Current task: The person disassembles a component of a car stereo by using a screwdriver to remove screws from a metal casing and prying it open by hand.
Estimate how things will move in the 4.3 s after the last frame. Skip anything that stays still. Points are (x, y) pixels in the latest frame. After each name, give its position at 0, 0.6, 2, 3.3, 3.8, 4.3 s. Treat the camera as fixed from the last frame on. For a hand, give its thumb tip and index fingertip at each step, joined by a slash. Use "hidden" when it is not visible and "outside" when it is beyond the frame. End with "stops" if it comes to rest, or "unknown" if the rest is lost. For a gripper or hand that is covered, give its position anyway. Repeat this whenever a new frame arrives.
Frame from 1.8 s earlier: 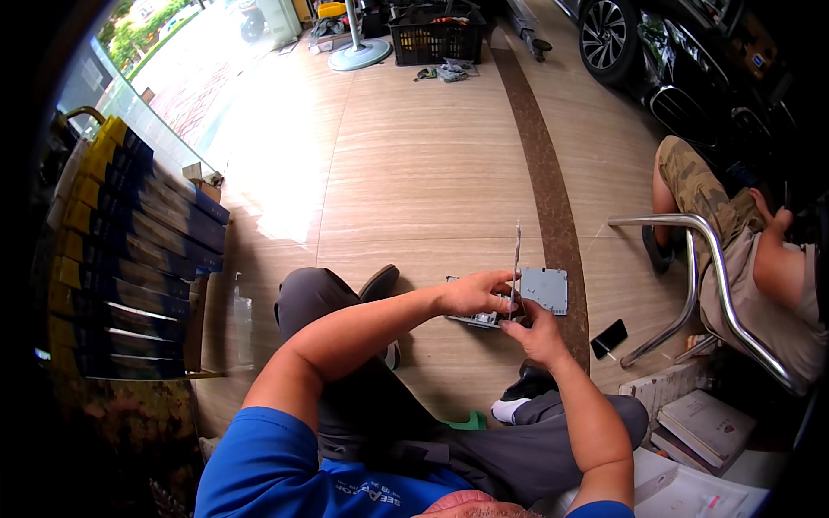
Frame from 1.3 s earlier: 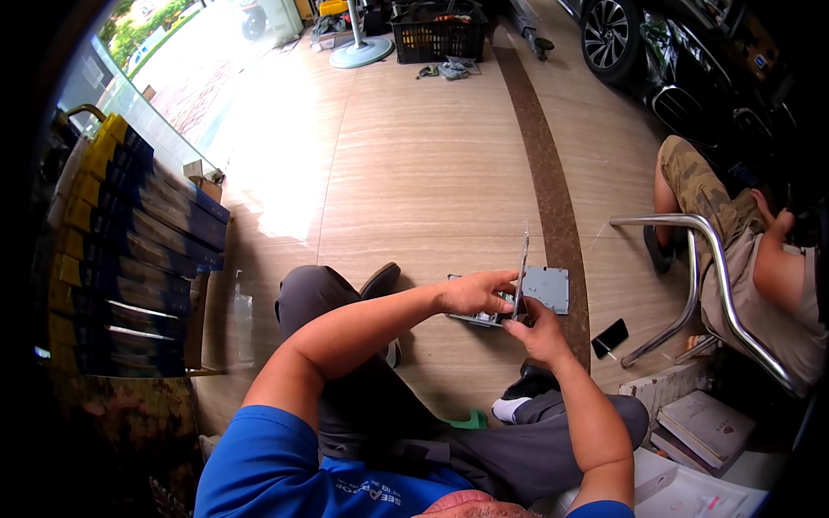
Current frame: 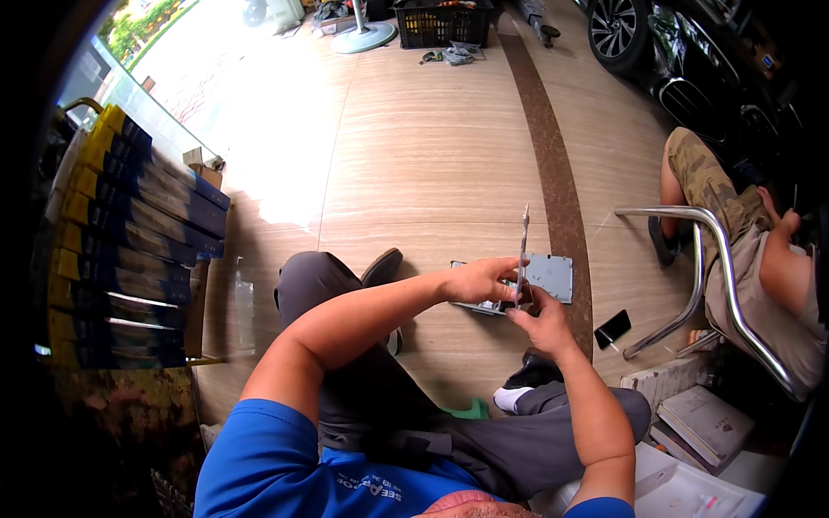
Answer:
perforated metal cover plate: (523, 254) (527, 259) (525, 259) (601, 255) (581, 285) (564, 277)
green-handled screwdriver: hidden hidden hidden (585, 310) (586, 308) (573, 297)
left hand: (517, 296)/(527, 264) (512, 300)/(531, 265) (513, 300)/(527, 265) (524, 274)/(531, 248) (514, 269)/(522, 240) (506, 275)/(511, 249)
right hand: (510, 312)/(516, 290) (511, 314)/(516, 291) (510, 314)/(516, 292) (580, 282)/(578, 289) (572, 314)/(582, 324) (565, 303)/(575, 307)

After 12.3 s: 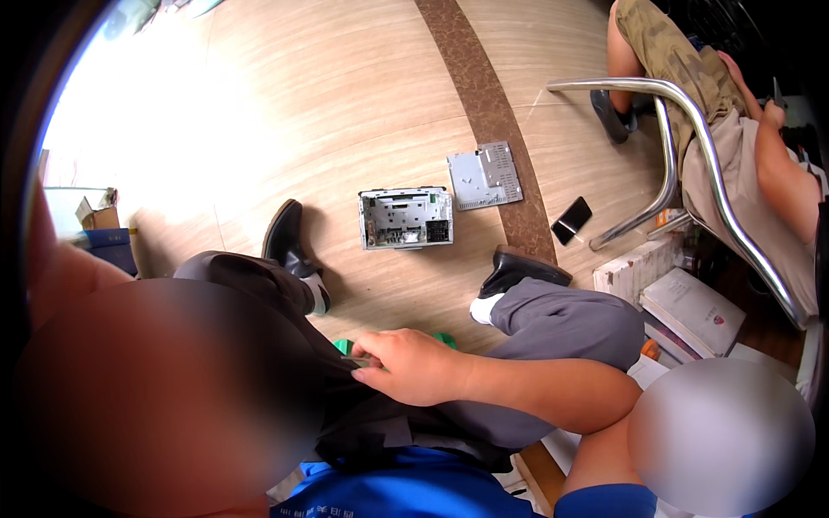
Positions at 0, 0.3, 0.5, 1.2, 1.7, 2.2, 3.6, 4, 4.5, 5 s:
green-handled screwdriver: (360, 361) (377, 367) (368, 381) hidden hidden hidden hidden (382, 345) (403, 280) (434, 189)
metal car stereo chassis: (405, 218) (405, 218) (405, 218) (408, 211) (400, 209) (435, 197) (381, 203) (397, 212) (413, 212) (413, 212)
right hand: (360, 373)/(363, 353) (388, 365)/(391, 352) (388, 370)/(387, 363) (390, 344)/(378, 336) (388, 334)/(377, 326) (395, 341)/(385, 334) (400, 344)/(400, 341) (402, 337)/(402, 336) (433, 256)/(430, 248) (425, 215)/(423, 191)

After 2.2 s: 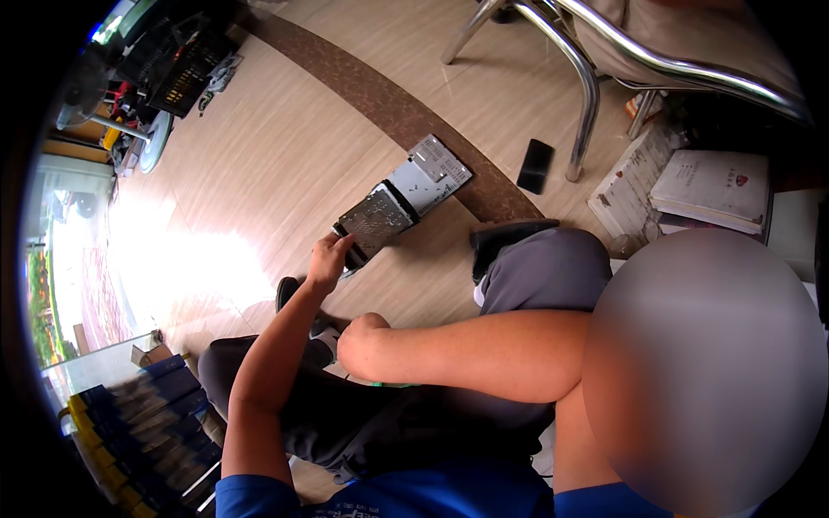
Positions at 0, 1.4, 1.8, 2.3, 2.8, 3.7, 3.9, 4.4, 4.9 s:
green-handled screwdriver: hidden hidden (376, 366) (353, 307) (328, 229) (359, 257) (341, 268) (355, 244) (346, 255)
metal car stereo chassis: (374, 223) (351, 248) (368, 248) stops
left hand: (350, 235)/(354, 244) (324, 260)/(331, 268) (343, 265)/(344, 281) (327, 275)/(333, 267) (312, 247)/(314, 246) (342, 275)/(343, 272) (330, 287)/(334, 282) (365, 286)/(363, 278) (342, 273)/(346, 266)
right hand: (373, 359)/(368, 356) (387, 359)/(391, 357) (388, 353)/(392, 352) (365, 278)/(365, 272) (326, 253)/(323, 235) (339, 275)/(332, 263) (320, 287)/(311, 275) (321, 269)/(320, 255) (335, 277)/(327, 267)

